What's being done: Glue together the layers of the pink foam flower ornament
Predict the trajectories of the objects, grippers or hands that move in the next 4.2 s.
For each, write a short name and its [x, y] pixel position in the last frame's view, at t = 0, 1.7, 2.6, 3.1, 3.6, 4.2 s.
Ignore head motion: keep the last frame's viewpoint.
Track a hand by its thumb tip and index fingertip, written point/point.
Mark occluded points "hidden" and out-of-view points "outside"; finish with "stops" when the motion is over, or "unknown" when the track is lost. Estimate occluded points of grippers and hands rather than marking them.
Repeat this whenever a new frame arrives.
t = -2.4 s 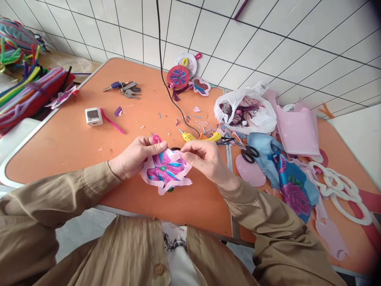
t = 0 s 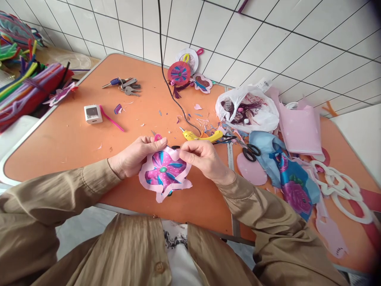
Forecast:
pink foam flower ornament: [165, 171] [161, 165] [162, 158] stops
yellow hot glue gun: [201, 137] [197, 141] hidden hidden [198, 158] [215, 151]
left hand: [171, 140]/[167, 154] [167, 139]/[163, 147] [159, 134]/[160, 140] [159, 134]/[161, 141] stops
right hand: [178, 153]/[184, 163] [214, 139]/[199, 134] unknown

